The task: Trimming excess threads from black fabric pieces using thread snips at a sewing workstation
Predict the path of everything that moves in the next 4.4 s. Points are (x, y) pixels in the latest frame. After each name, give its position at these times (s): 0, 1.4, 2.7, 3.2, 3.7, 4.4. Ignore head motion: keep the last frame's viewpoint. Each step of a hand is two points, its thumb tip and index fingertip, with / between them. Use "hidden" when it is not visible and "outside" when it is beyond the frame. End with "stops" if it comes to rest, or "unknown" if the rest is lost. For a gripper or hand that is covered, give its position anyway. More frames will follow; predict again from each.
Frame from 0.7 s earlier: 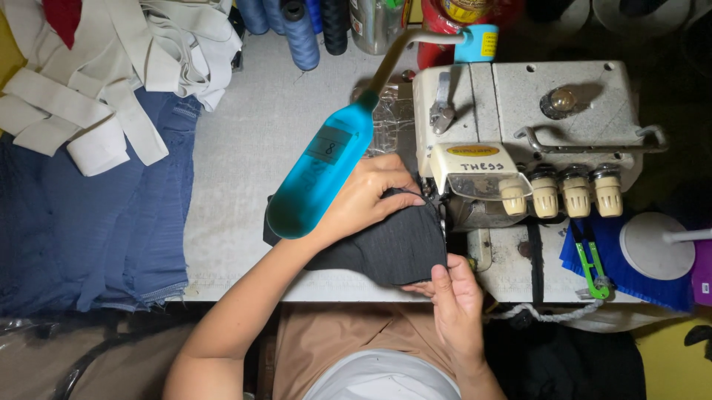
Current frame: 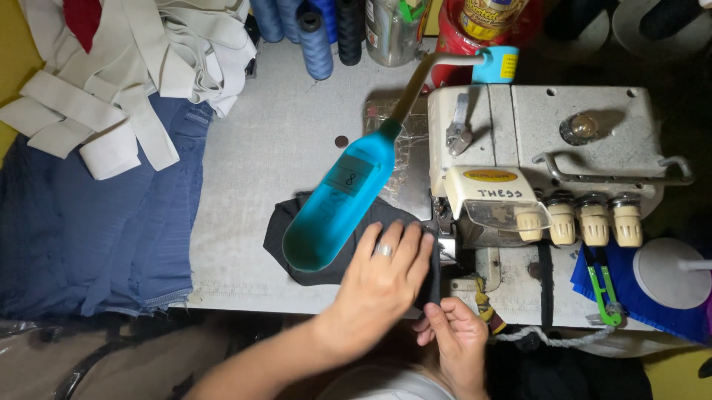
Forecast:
black fabric piece: (350, 244) (319, 173) (301, 277) (383, 372) (360, 321) (177, 215)
green thread snips: (602, 289) (591, 281) (598, 286) (588, 312) stops
left hand: (422, 261)/(433, 235) (409, 180)/(405, 132) (356, 309)/(349, 312) outside/(370, 358) (283, 347)/(273, 314) outside
right hand: (431, 305)/(429, 320) (586, 288)/(605, 274) (595, 299)/(616, 279) (411, 345)/(405, 340) (466, 281)/(466, 277) (390, 253)/(372, 252)

